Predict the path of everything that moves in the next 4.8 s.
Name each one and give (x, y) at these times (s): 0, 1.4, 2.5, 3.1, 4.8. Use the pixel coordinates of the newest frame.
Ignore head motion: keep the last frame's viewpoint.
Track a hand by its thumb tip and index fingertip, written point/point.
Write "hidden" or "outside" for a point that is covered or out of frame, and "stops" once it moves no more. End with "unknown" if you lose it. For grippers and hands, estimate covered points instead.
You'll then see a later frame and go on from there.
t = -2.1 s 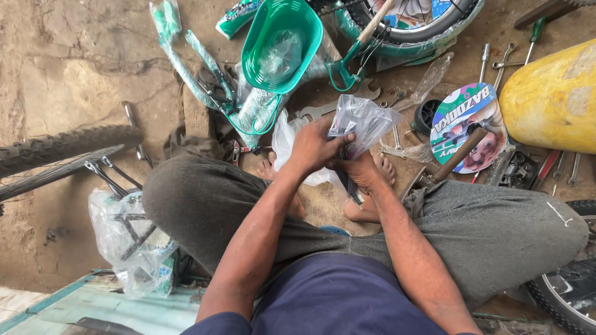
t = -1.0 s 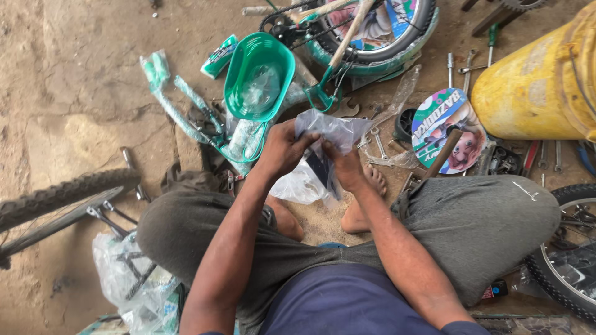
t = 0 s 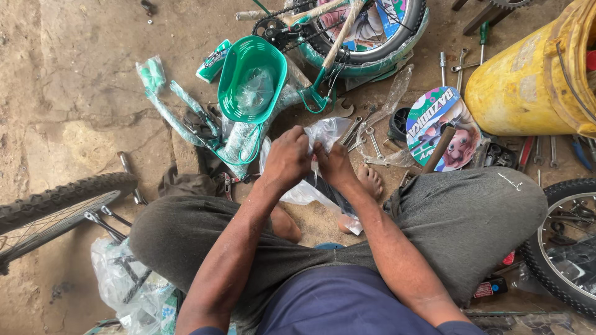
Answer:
clear plastic bag with red print: (323, 149) (321, 163) (326, 159) (279, 158) (290, 132)
flat black metal bracket: (335, 197) (328, 200) (324, 195) (283, 196) hidden
left hand: (317, 148)/(306, 148) (312, 145)/(303, 146) (317, 141)/(316, 136) (280, 130)/(275, 130) (278, 97)/(271, 96)
right hand: (317, 145)/(320, 155) (315, 151)/(319, 157) (323, 142)/(323, 142) (276, 135)/(279, 136) (392, 230)/(369, 233)

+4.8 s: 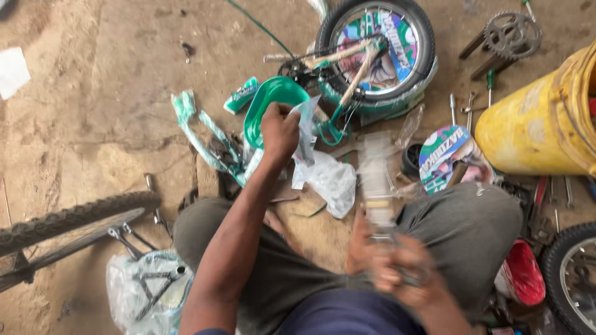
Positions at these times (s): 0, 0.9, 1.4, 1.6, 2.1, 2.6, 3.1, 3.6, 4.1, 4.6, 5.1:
clear plastic bag with red print: (304, 140) (326, 126) (334, 150) (325, 160) (312, 157) (317, 169) (312, 160) (323, 170) (323, 176) (328, 167) (336, 170)
large metal scissors: (386, 233) (331, 163) (365, 139) (395, 126) (370, 148) stops
flat black metal bracket: hidden hidden hidden hidden (296, 141) (309, 169) (314, 189) stops
black metal arm with bolt: hidden hidden hidden hidden (313, 156) (318, 162) (322, 168) (326, 173) hidden hidden hidden
left hand: (295, 108)/(289, 106) (319, 122)/(314, 123) (339, 182)/(338, 176) (323, 164)/(311, 165) (300, 138)/(291, 133) (300, 152)/(291, 146) (304, 159)/(296, 154) (302, 165)/(300, 160) (320, 168)/(310, 162) (311, 153)/(300, 147) (326, 163)/(318, 159)
right hand: (398, 233)/(375, 236) (355, 181)/(311, 178) (375, 151)/(352, 156) (377, 146)/(390, 141) (366, 172)/(366, 168) (320, 150)/(322, 142) (315, 157)/(320, 151) (328, 166)/(337, 161) (325, 168)/(339, 165) (335, 160)/(350, 158) (337, 153)/(345, 154)

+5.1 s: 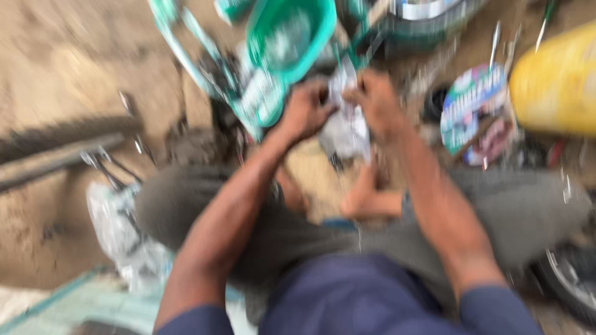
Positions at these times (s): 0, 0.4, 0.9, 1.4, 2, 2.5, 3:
clear plastic bag with red print: (346, 116) (320, 78) (323, 73) (327, 113) (304, 94) (311, 103) (311, 103)
black metal arm with bolt: hidden hidden (385, 79) (342, 115) (378, 107) (395, 107) (385, 102)
left hand: (336, 108)/(327, 103) (292, 57)/(292, 53) (268, 52)/(265, 52) (329, 94)/(320, 95) (283, 69)/(268, 79) (289, 71)/(280, 81) (281, 78)/(276, 83)
right hand: (349, 95)/(358, 97) (356, 120)/(354, 112) (393, 56)/(388, 51) (345, 80)/(353, 68) (415, 74)/(418, 75) (435, 100)/(433, 105) (318, 158)/(318, 151)

